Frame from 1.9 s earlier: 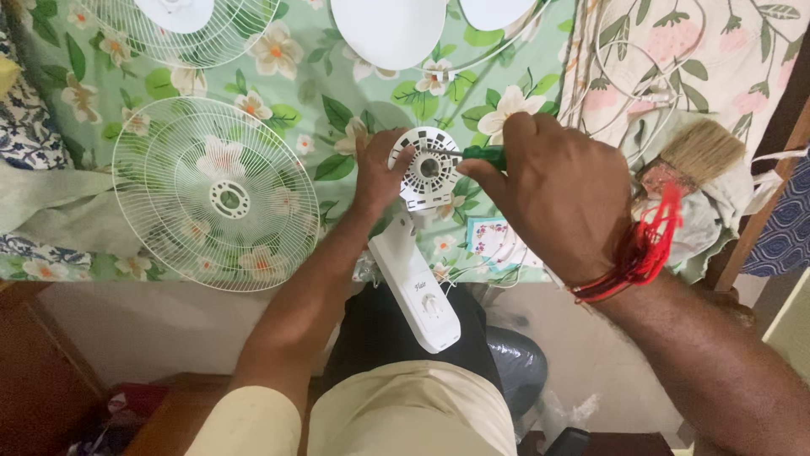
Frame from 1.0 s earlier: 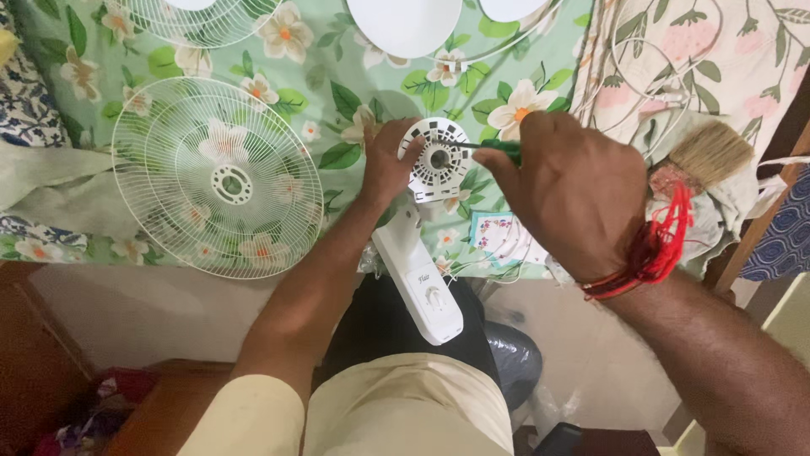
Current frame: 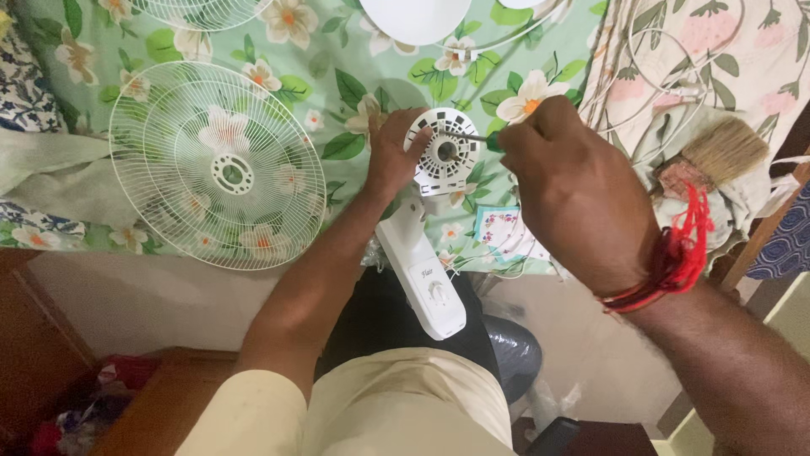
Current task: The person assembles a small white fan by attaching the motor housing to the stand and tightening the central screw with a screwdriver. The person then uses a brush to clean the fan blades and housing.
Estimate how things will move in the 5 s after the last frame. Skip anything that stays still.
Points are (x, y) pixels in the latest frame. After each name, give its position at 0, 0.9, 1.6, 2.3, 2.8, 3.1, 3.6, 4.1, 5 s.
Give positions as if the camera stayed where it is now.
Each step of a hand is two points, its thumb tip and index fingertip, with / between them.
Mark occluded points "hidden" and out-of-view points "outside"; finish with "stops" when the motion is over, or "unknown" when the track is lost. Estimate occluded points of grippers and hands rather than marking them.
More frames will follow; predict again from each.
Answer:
right hand: (509, 159)/(507, 143) (489, 159)/(525, 139) (491, 170)/(536, 144) (483, 177)/(521, 147) (483, 162)/(513, 150) (485, 146)/(526, 146) (505, 175)/(516, 152) (502, 158)/(523, 155) (531, 153)/(531, 136)

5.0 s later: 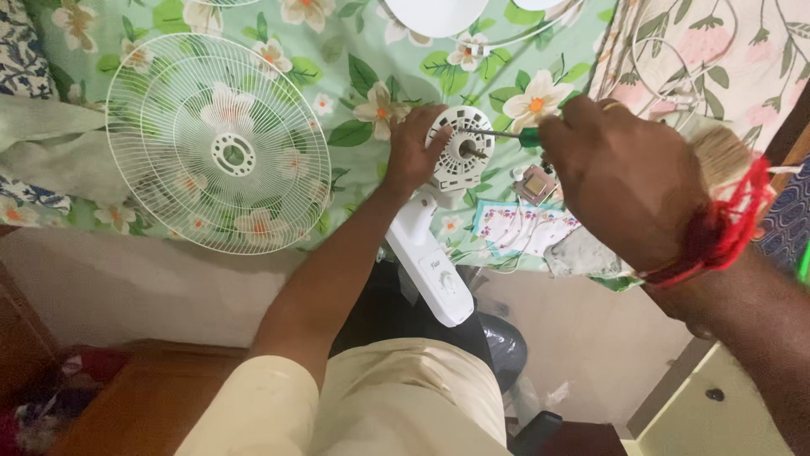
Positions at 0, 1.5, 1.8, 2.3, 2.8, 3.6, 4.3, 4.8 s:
green-handled screwdriver: (523, 137) (569, 138) (523, 118) (506, 115) (502, 115) (493, 116) stops
white fan motor housing with stand: (454, 167) (453, 167) (448, 165) (443, 163) (439, 163) stops
left hand: (447, 129)/(445, 109) (444, 131)/(439, 105) (437, 127)/(434, 102) (375, 131)/(378, 121) (349, 93)/(338, 78) (359, 117)/(357, 109) (423, 139)/(429, 131) (423, 141)/(431, 133)
right hand: (557, 152)/(556, 135) (582, 173)/(581, 170) (504, 148)/(509, 141) (487, 144)/(494, 138) (486, 142)/(491, 138) (477, 142)/(485, 135) stops

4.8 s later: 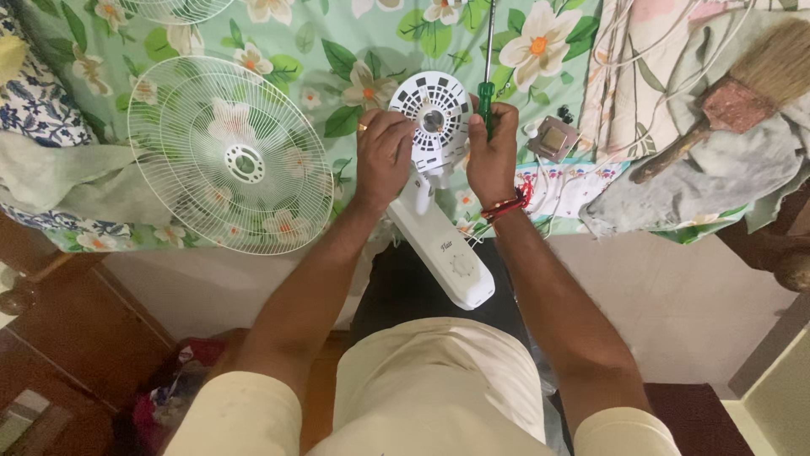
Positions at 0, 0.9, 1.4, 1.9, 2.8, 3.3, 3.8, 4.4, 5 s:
green-handled screwdriver: (487, 84) (484, 83) (485, 84) (482, 82) (480, 84) (478, 86) (478, 86) (475, 84) (467, 77)
left hand: (409, 133)/(414, 124) (409, 128)/(410, 119) (409, 131)/(410, 116) (401, 128)/(403, 117) (403, 127)/(404, 118) (404, 130)/(405, 124) (403, 134)/(406, 124) (400, 124)/(399, 117) (403, 139)/(381, 103)

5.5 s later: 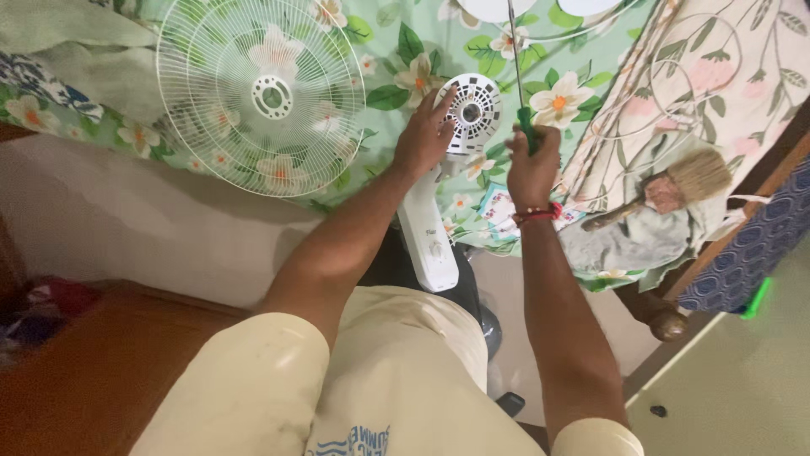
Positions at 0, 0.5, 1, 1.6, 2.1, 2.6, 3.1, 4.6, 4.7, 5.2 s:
green-handled screwdriver: (523, 109) (524, 173) (476, 153) (475, 151) (474, 150) (473, 151) (478, 144) (480, 139) stops
left hand: (453, 126)/(454, 87) (463, 134)/(454, 87) (466, 136)/(455, 90) (467, 137)/(457, 93) (469, 138)/(458, 94) (465, 139)/(458, 101) (463, 139)/(457, 108) (460, 138)/(451, 114) stops
right hand: (519, 136)/(529, 130) (539, 201)/(555, 188) (486, 168)/(495, 153) (485, 165)/(493, 149) (484, 161)/(493, 148) (483, 162)/(492, 147) (490, 153)/(502, 142) (494, 143)/(509, 135) (493, 144)/(510, 136) (492, 141)/(506, 128)

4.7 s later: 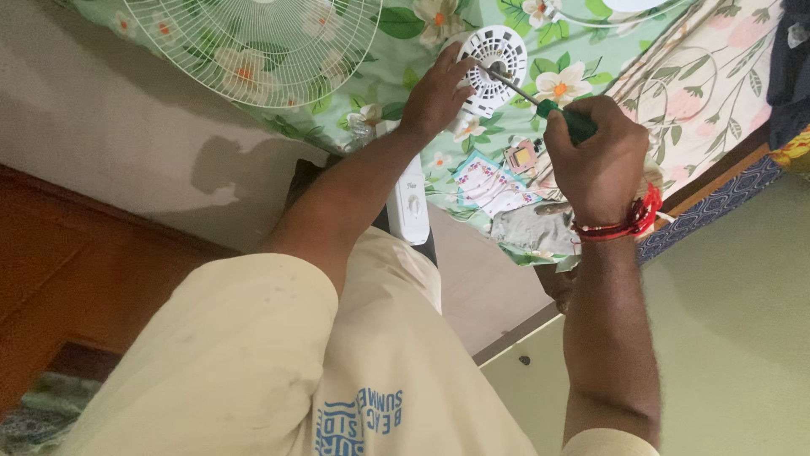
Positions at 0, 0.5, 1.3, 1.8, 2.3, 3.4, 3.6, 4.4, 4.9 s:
green-handled screwdriver: (540, 106) (540, 100) (546, 92) (549, 90) (556, 102) (543, 96) (534, 87) (526, 71) (522, 71)
right hand: (554, 115)/(572, 114) (556, 112)/(575, 104) (565, 96)/(584, 102) (570, 88)/(590, 89) (584, 104)/(597, 108) (557, 107)/(579, 103) (553, 111)/(575, 90) (548, 80)/(555, 69) (536, 86)/(579, 80)

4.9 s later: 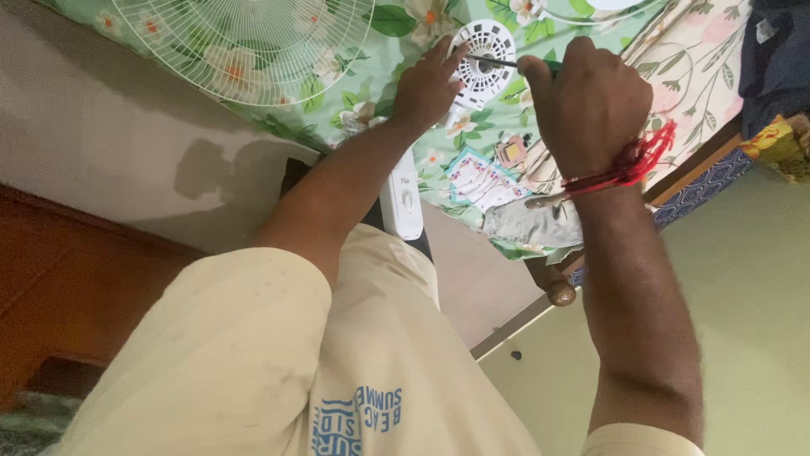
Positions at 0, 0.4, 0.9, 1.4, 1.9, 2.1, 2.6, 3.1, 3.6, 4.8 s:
right hand: (527, 79)/(571, 72) (531, 64)/(575, 57) (529, 75)/(562, 56) (538, 68)/(571, 45) (532, 72)/(567, 66) (532, 70)/(566, 47) (531, 66)/(560, 53) (516, 56)/(565, 51) (515, 69)/(548, 47) (523, 69)/(563, 68)

